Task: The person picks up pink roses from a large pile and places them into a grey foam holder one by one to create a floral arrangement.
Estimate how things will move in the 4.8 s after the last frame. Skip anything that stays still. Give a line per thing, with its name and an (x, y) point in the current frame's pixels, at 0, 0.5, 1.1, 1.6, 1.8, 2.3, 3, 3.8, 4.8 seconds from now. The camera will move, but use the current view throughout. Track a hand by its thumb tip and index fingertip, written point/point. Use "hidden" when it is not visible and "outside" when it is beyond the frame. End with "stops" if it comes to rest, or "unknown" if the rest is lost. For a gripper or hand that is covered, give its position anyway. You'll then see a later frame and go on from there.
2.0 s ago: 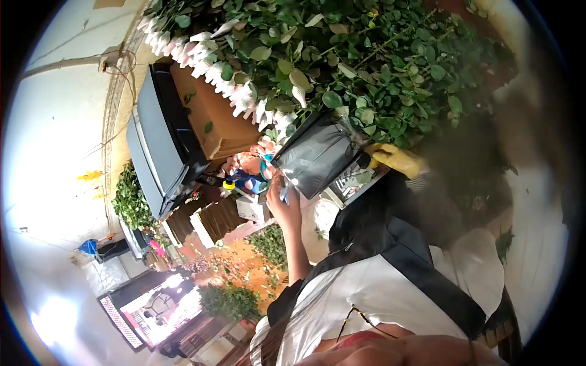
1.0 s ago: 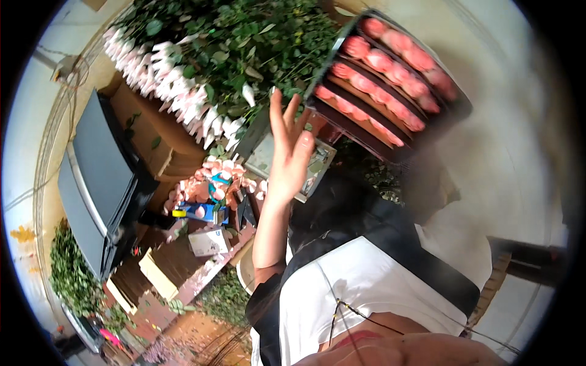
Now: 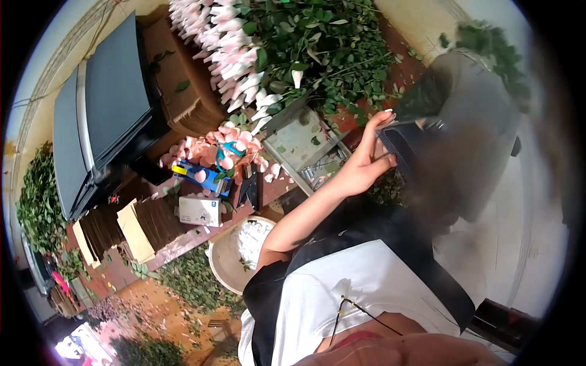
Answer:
wrapped bouquet of pink roses: (453, 128) (399, 92) (267, 273) (328, 356) (330, 362) (328, 343) hidden hidden hidden
pink rose with leafy stem: hidden hidden hidden hidden hidden hidden hidden (334, 79) (331, 7)
left hand: (389, 161)/(387, 112) (392, 161)/(355, 113) (339, 250)/(288, 286) (351, 343)/(339, 344) (336, 360)/(342, 351) (327, 337)/(330, 339) (281, 219)/(277, 215) (308, 137)/(307, 131) (301, 142)/(298, 137)

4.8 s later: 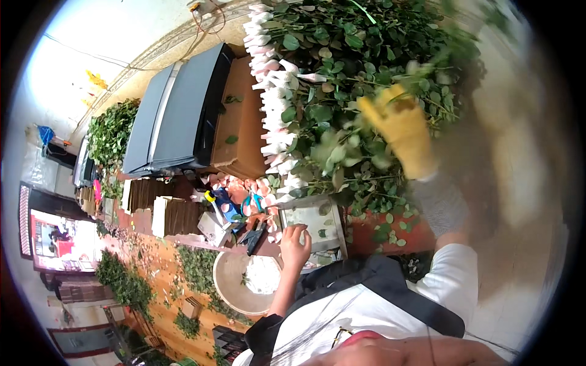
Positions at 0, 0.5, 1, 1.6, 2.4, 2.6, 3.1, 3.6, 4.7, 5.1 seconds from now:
grey corrugated wrapping sheet: (146, 124) (146, 124) (146, 124) (146, 124) (136, 131) (141, 126) (108, 152) (220, 206) (304, 241) (300, 223)
pink rose with leafy stem: (375, 119) (361, 158) hidden hidden hidden hidden hidden hidden hidden hidden
left hand: (305, 232)/(305, 227) (196, 322)/(248, 294) (131, 359)/outside (235, 344)/(224, 351) (143, 166)/(141, 152) (146, 163)/(146, 158) (133, 162)/(128, 157) (165, 186)/(176, 173) (275, 230)/(269, 234) (281, 231)/(277, 234)
right hand: (388, 106)/(370, 97) (374, 173)/(368, 168) (374, 200)/(377, 180) (329, 225)/(324, 205) (320, 235)/(315, 222) (321, 234)/(316, 221) (286, 192)/(282, 166) (277, 223)/(258, 218) (329, 218)/(329, 220) (321, 226)/(321, 230)

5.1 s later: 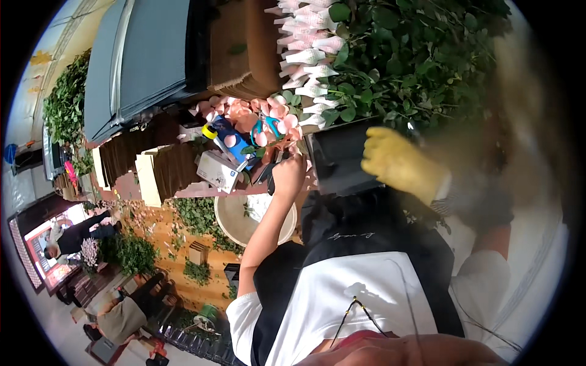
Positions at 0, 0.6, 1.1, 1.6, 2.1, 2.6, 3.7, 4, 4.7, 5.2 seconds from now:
grey corrugated wrapping sheet: (353, 157) (355, 178) (337, 158) (337, 151) (327, 157) (336, 152) (343, 144) (344, 152) (346, 161) (348, 152)
small brown cardboard piece: hidden hidden hidden hidden hidden hidden (148, 186) (148, 186) (148, 186) (148, 169)
left hand: (304, 161)/(299, 166) (346, 162)/(339, 134) (341, 162)/(336, 133) (337, 161)/(331, 133) (331, 164)/(320, 140) (341, 160)/(338, 130) (338, 163)/(335, 137) (339, 163)/(335, 138) (349, 123)/(340, 119) (160, 177)/(139, 176)
right hand: (376, 159)/(377, 164) (326, 134)/(320, 120) (388, 131)/(388, 120) (374, 122)/(371, 106) (394, 140)/(391, 137) (410, 106)/(413, 101) (359, 189)/(356, 173) (353, 164)/(337, 135) (358, 152)/(340, 129) (362, 158)/(343, 128)

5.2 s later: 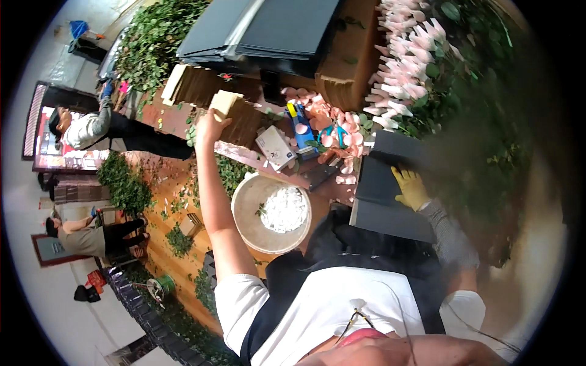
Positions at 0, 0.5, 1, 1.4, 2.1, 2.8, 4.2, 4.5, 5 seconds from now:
grey corrugated wrapping sheet: (394, 185) (392, 193) (391, 198) (385, 187) (369, 171) (372, 174) (369, 177) (367, 177) (374, 180)
small brown cardboard piece: (223, 104) (315, 177) (379, 178) (377, 177) (363, 162) (367, 169) (364, 169) (363, 170) (369, 171)
pink rose with leafy stem: hidden hidden hidden hidden hidden hidden hidden (472, 127) (495, 133)
left hand: (228, 117)/(209, 105) (312, 173)/(312, 164) (372, 174)/(365, 174) (378, 180)/(366, 186) (362, 183)/(362, 176) (367, 183)/(362, 178) (363, 180)/(364, 176) (363, 181)/(363, 178) (368, 185)/(368, 181)
right hand: (398, 200)/(396, 167) (399, 198)/(396, 168) (394, 187)/(393, 170) (386, 184)/(381, 164) (413, 206)/(413, 186) (461, 151)/(461, 140) (470, 161)/(474, 150) (481, 146)/(479, 138) (518, 161)/(527, 149)

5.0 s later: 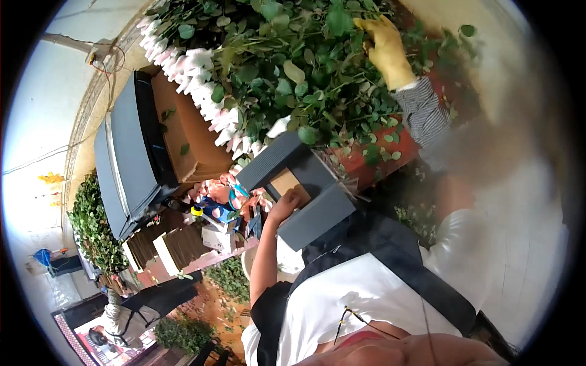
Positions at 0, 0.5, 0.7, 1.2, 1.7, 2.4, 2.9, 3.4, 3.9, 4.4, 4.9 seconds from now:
pink rose with leafy stem: (316, 55) (348, 168) (352, 169) (344, 171) (349, 166) (345, 171) stops
pink rose with leafy stem: hidden hidden hidden (321, 94) (313, 79) (319, 69) hidden hidden hidden hidden hidden
left hand: (299, 197)/(298, 193) (288, 193)/(293, 190) (297, 208)/(297, 194) (302, 205)/(297, 202) (305, 202)/(302, 194) (303, 202)/(299, 197) (303, 203)/(299, 198) (304, 203)/(299, 197) (308, 198)/(304, 192) (305, 204)/(300, 197) (303, 203)/(299, 198)
right hand: (364, 39)/(354, 21) (386, 149)/(382, 147) (383, 157)/(376, 145) (340, 100)/(336, 98) (338, 84)/(332, 74) (394, 56)/(398, 42) (357, 100)/(355, 82) (353, 121)/(351, 104) (360, 102)/(363, 102) (358, 116)/(356, 107) (321, 89)/(317, 80)

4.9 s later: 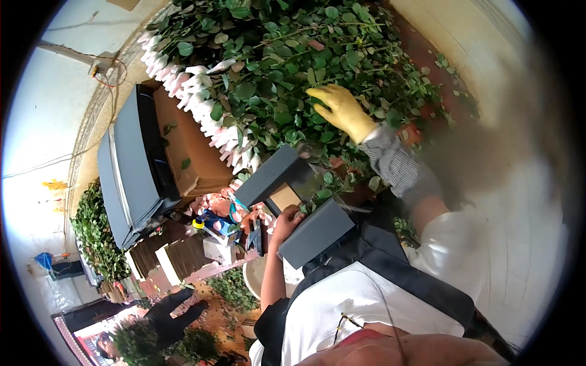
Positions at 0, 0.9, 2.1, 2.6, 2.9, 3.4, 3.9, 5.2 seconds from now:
pink rose with leafy stem: hidden (302, 97) (353, 122) (344, 118) stops
pink rose with leafy stem: hidden hidden hidden hidden hidden hidden (217, 15) (204, 19)
right hand: (318, 104)/(314, 95) (282, 97)/(270, 91) (364, 132)/(365, 109) (345, 125)/(346, 110) (363, 126)/(359, 110) (300, 92)/(296, 81) (248, 42)/(237, 24) (220, 15)/(208, 6)

